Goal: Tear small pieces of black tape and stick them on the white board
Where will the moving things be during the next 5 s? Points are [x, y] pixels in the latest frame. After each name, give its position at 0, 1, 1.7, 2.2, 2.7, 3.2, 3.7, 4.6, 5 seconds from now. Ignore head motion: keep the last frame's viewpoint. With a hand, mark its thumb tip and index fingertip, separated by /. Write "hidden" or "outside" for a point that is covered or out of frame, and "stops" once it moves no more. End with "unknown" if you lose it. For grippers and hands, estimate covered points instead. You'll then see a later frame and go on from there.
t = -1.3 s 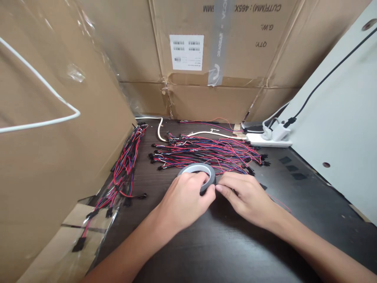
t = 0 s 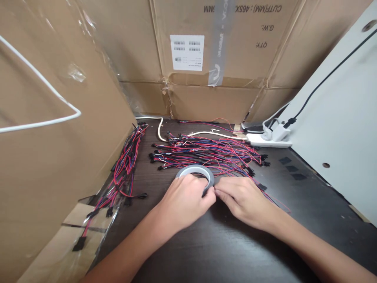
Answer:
roll of black tape: [196, 178] [192, 169] [192, 170] [195, 175] [196, 178] [196, 178] [196, 176] [194, 179] [195, 179]
left hand: [208, 188]/[204, 198] [196, 170]/[190, 185] [197, 171]/[191, 185] [199, 176]/[196, 186] [201, 177]/[195, 187] [201, 177]/[195, 187] [201, 177]/[196, 187] [211, 192]/[216, 186] [212, 191]/[216, 187]
right hand: [217, 189]/[222, 201] [214, 233]/[209, 240] [218, 195]/[205, 175] [215, 198]/[207, 184] [215, 199]/[208, 185] [215, 200]/[207, 185] [215, 199]/[207, 185] [219, 191]/[218, 194] [220, 190]/[219, 194]

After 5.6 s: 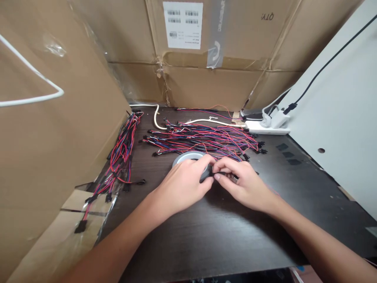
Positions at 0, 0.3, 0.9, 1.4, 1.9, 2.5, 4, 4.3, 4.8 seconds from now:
roll of black tape: [192, 164] [196, 164] [192, 162] [191, 160] [190, 161] [201, 165] [198, 156] [194, 158] [195, 160]
small black tape piece: hidden [222, 171] [319, 164] [311, 164] [308, 164] hidden [304, 168] stops
left hand: [209, 177]/[214, 171] [205, 173]/[210, 165] [204, 170]/[204, 166] [206, 172]/[206, 168] [206, 173]/[206, 169] [207, 182]/[213, 159] [206, 166]/[215, 161] [203, 164]/[211, 160] [209, 171]/[220, 162]
right hand: [217, 176]/[216, 178] [219, 172]/[218, 174] [305, 164]/[298, 166] [301, 165]/[299, 160] [299, 167]/[300, 163] [269, 160]/[273, 156] [227, 162]/[224, 167] [229, 160]/[231, 137] [225, 164]/[217, 160]

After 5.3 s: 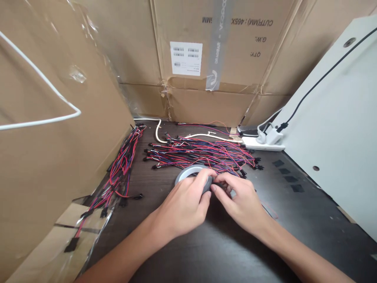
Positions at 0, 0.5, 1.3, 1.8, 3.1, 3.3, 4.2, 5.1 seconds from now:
small black tape piece: hidden hidden hidden hidden hidden hidden [237, 175] [303, 187]
left hand: [206, 190]/[216, 177] [206, 187]/[215, 184] [203, 189]/[200, 193] [202, 191]/[204, 195] [203, 190]/[199, 196] [204, 190]/[198, 198] [199, 175]/[191, 188] [203, 179]/[195, 188]
right hand: [214, 185]/[213, 188] [216, 184]/[215, 193] [215, 187]/[216, 192] [214, 190]/[213, 191] [213, 194]/[214, 205] [214, 193]/[216, 207] [239, 175]/[226, 169] [299, 191]/[302, 187]

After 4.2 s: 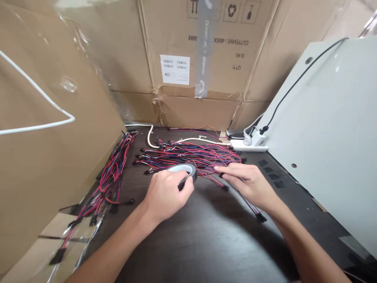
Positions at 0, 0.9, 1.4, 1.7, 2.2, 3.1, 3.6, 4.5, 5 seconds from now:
roll of black tape: [182, 175] [187, 177] [186, 178] [185, 178] [191, 176] [198, 175] [184, 170] [183, 180] [182, 180]
small black tape piece: [220, 174] [282, 183] [283, 186] [284, 186] [285, 188] [286, 194] stops
left hand: [189, 177]/[182, 190] [193, 181]/[186, 190] [193, 181]/[186, 191] [192, 181]/[185, 190] [194, 182]/[192, 190] [201, 193]/[208, 183] [191, 179]/[197, 164] [196, 188]/[203, 185] [194, 192]/[201, 183]
right hand: [225, 175]/[214, 170] [280, 187]/[282, 183] [283, 189]/[285, 186] [284, 188]/[289, 185] [237, 179]/[238, 178] [218, 174]/[215, 180] [213, 189]/[207, 193] [206, 183]/[202, 187] [205, 187]/[200, 188]

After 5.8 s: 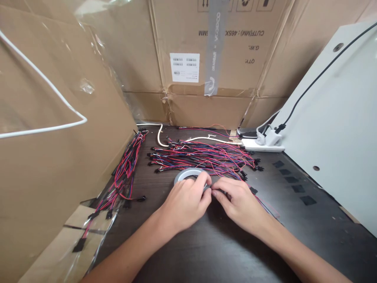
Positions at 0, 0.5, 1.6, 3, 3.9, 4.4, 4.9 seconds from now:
roll of black tape: [191, 181] [194, 182] [202, 187] [198, 178] [199, 180] [201, 177] [199, 171]
left hand: [206, 190]/[210, 187] [205, 194]/[211, 189] [205, 190]/[206, 191] [203, 177]/[197, 178] [204, 179]/[200, 181] [208, 180]/[202, 172] [209, 186]/[203, 164]
right hand: [213, 189]/[212, 197] [215, 189]/[213, 197] [222, 203]/[214, 209] [317, 207]/[315, 201] [316, 205]/[321, 202] [284, 193]/[285, 192] [215, 174]/[210, 164]

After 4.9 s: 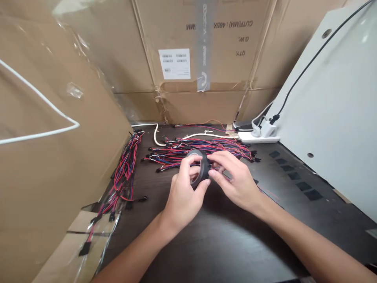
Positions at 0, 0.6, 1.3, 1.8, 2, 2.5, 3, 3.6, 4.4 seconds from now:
roll of black tape: [197, 168] [207, 178] [193, 167] [189, 171] [192, 175] [194, 174] [192, 175] [196, 178] [192, 174]
left hand: [208, 182]/[201, 161] [213, 190]/[211, 164] [203, 178]/[209, 166] [200, 179]/[208, 169] [203, 183]/[212, 173] [201, 185]/[205, 178] [204, 180]/[201, 191] [207, 184]/[203, 195] [196, 174]/[196, 183]
right hand: [212, 170]/[207, 161] [220, 167]/[220, 171] [220, 164]/[220, 167] [212, 178]/[208, 162] [214, 176]/[209, 177] [213, 179]/[210, 187] [211, 181]/[210, 190] [220, 190]/[216, 197] unknown

